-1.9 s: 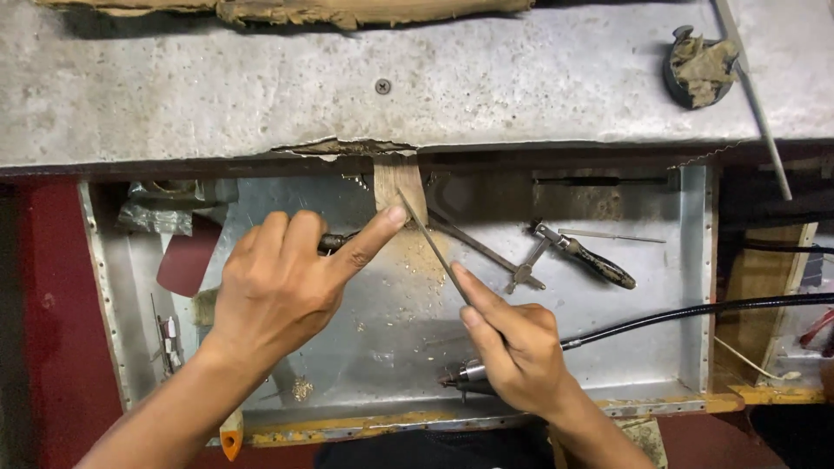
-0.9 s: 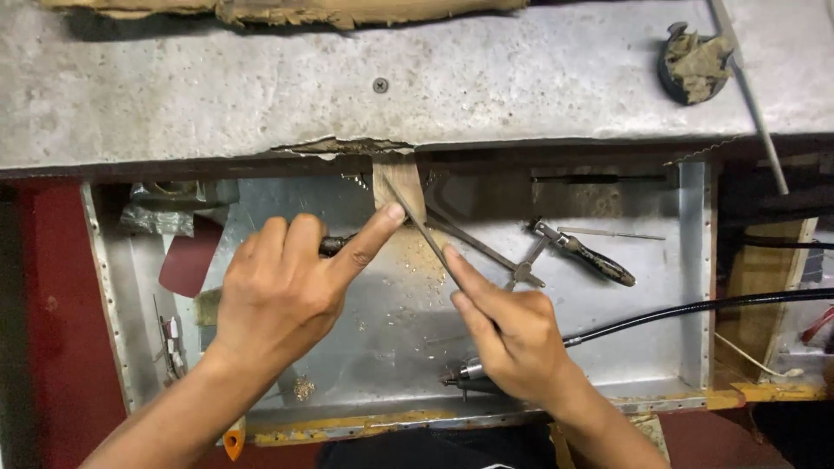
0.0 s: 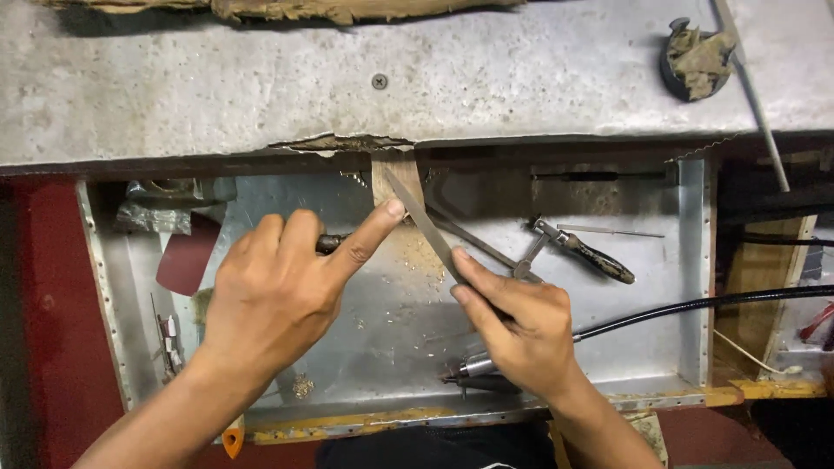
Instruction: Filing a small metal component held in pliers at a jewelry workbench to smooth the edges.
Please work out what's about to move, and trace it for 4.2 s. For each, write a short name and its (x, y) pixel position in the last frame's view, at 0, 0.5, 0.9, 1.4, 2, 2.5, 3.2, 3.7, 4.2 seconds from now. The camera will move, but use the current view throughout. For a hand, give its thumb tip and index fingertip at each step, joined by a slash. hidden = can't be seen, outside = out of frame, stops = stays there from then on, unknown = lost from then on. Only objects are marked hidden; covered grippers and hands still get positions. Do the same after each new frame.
flat steel hand file: (437, 241) (438, 241) (456, 264) (437, 242) (454, 268) (452, 248) (453, 249) (495, 260) (506, 269)
red-handled pliers: (328, 244) (331, 247) (329, 247) (328, 245) (344, 247) (356, 272) (351, 267) (375, 370) (395, 346)
tiny silver metal component: (407, 215) (410, 212) (409, 212) (410, 217) (411, 222) (399, 220) (391, 213) (442, 317) (467, 311)
left hand: (297, 236)/(393, 208) (304, 243)/(394, 203) (297, 242)/(392, 204) (294, 239)/(392, 210) (337, 238)/(397, 222) (374, 280)/(389, 211) (365, 276)/(387, 207) (396, 386)/(442, 304) (375, 362)/(427, 299)
right hand: (458, 291)/(464, 255) (457, 294)/(464, 260) (470, 311)/(478, 276) (456, 294)/(464, 257) (478, 303)/(461, 271) (471, 310)/(467, 258) (475, 288)/(460, 246) (459, 317)/(457, 279) (473, 311)/(467, 302)

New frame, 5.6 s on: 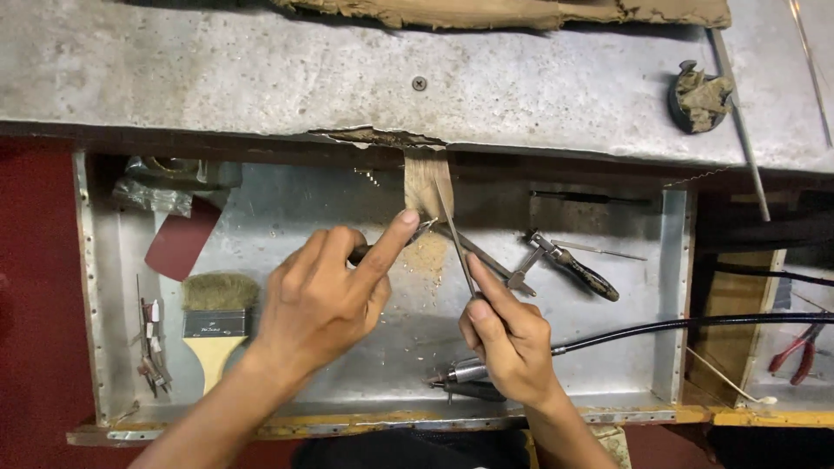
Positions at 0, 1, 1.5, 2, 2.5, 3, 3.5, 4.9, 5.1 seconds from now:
flat steel hand file: (461, 255) (507, 264) (513, 260) (510, 255) (495, 242) (461, 243) (477, 275) (471, 264) (460, 250)
red-handled pliers: (360, 254) (395, 321) (397, 317) (398, 317) (365, 245) (370, 239) stops
tiny silver metal component: (431, 221) (474, 314) (477, 312) (477, 311) (436, 218) stops
left hand: (365, 262)/(408, 218) (389, 349)/(461, 298) (392, 343)/(459, 296) (394, 341)/(464, 295) (373, 247)/(420, 212) (341, 232)/(429, 204) stops
right hand: (476, 307)/(475, 260) (487, 315)/(484, 305) (488, 313)/(485, 303) (486, 312)/(484, 302) (501, 300)/(518, 262) (473, 290)/(475, 254) (487, 317)/(496, 285) (480, 305)/(490, 276) (470, 296)/(479, 264)

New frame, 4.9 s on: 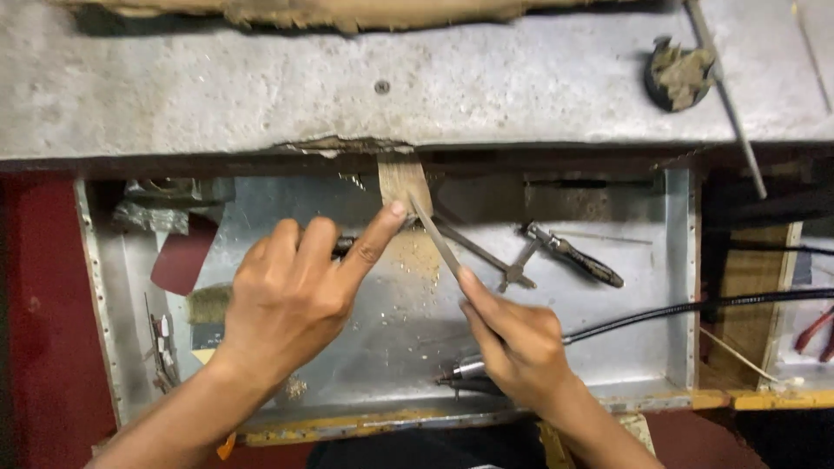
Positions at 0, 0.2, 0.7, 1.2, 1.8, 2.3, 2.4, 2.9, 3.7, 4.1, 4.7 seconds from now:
flat steel hand file: (453, 264) (442, 252) (460, 272) (434, 236) (428, 233) (459, 270) (444, 255) (443, 255) (456, 270) (455, 269) (435, 245)
right hand: (467, 305)/(471, 277) (457, 297)/(460, 265) (473, 311)/(476, 280) (454, 287)/(453, 251) (454, 296)/(443, 246) (481, 317)/(473, 272) (466, 307)/(458, 261) (461, 304)/(456, 258) (475, 313)/(468, 271) (474, 312)/(467, 270) (457, 304)/(454, 261)

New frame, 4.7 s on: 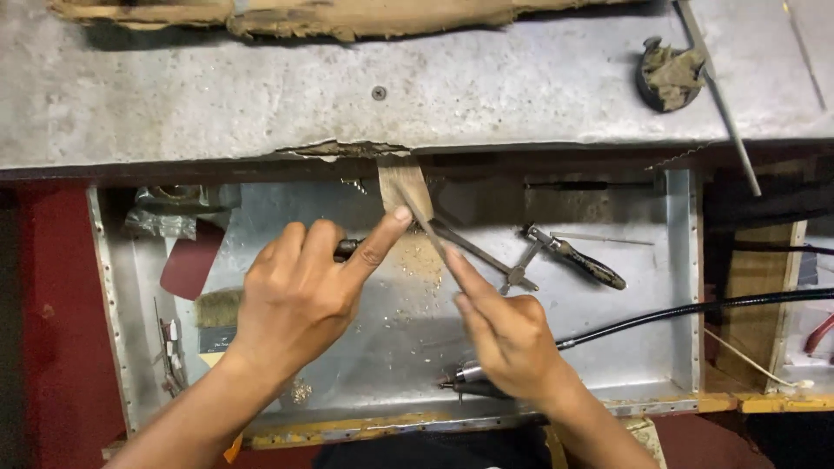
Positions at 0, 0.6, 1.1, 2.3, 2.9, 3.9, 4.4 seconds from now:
flat steel hand file: (438, 246) (477, 263) (455, 258) (492, 278) (523, 248) (464, 269) (447, 254)
red-handled pliers: (345, 248) (370, 303) (356, 275) (381, 358) (385, 357) (361, 256) (360, 252)
tiny silver metal component: hidden hidden (400, 221) (453, 319) (462, 312) hidden hidden
left hand: (322, 243)/(400, 217) (391, 321)/(403, 243) (369, 281)/(393, 213) (379, 372)/(446, 320) (390, 366)/(446, 308) (331, 252)/(415, 213) (334, 254)/(414, 214)
right hand: (461, 303)/(457, 261) (484, 319)/(485, 272) (467, 311)/(470, 272) (457, 324)/(457, 306) (474, 317)/(471, 296) (477, 309)/(479, 272) (461, 301)/(466, 267)

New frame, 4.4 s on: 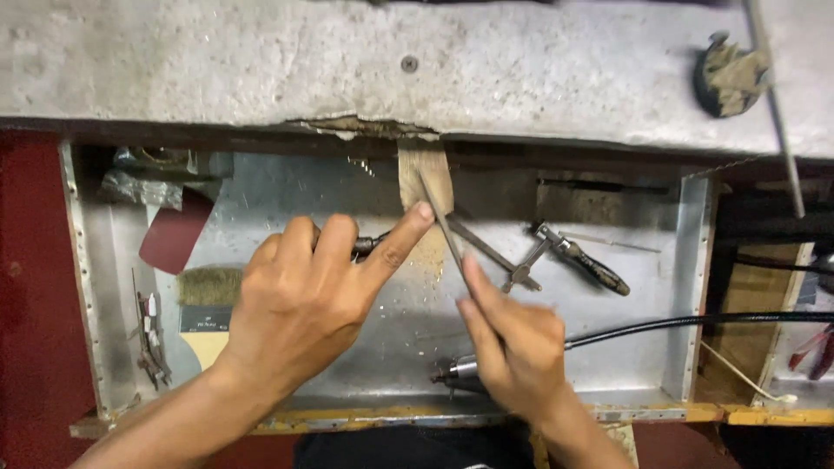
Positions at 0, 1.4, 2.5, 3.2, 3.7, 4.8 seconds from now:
flat steel hand file: (455, 251) (457, 258) (474, 267) (485, 229) (526, 266) (467, 259)
red-handled pliers: (364, 245) (363, 246) (366, 244) (384, 288) (411, 376) (379, 281)
tiny silver metal component: hidden hidden hidden hidden (486, 328) (425, 221)
left hand: (334, 244)/(428, 207) (336, 243)/(428, 210) (331, 239)/(430, 209) (401, 295)/(421, 223) (421, 395)/(472, 324) (392, 289)/(415, 213)
right hand: (465, 302)/(475, 267) (466, 305)/(474, 268) (488, 306)/(493, 271) (485, 295)/(496, 253) (491, 333)/(484, 315) (474, 314)/(480, 271)

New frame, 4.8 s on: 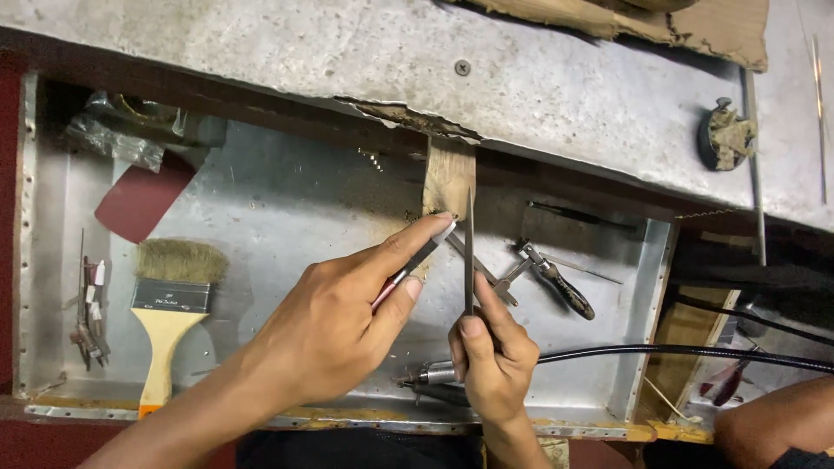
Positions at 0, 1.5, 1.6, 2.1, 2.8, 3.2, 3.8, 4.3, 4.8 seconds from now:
flat steel hand file: (469, 267) (464, 272) (469, 264) (467, 270) (463, 239) (459, 272) (499, 252) (480, 268) (472, 241)
red-handled pliers: (400, 276) (387, 262) (390, 262) (395, 264) (409, 272) (392, 267) (381, 243) (397, 244) (401, 247)
left hand: (413, 286)/(444, 214) (396, 270)/(444, 212) (400, 269)/(448, 211) (404, 274)/(447, 212) (417, 281)/(446, 215) (404, 276)/(449, 212) (380, 255)/(454, 210) (369, 239)/(469, 205) (378, 247)/(473, 206)
right hand: (470, 321)/(481, 279) (455, 328)/(473, 288) (463, 312)/(482, 275) (463, 321)/(477, 283) (445, 303)/(474, 266) (447, 328)/(468, 291) (496, 307)/(508, 255) (484, 313)/(492, 268) (475, 298)/(488, 258)

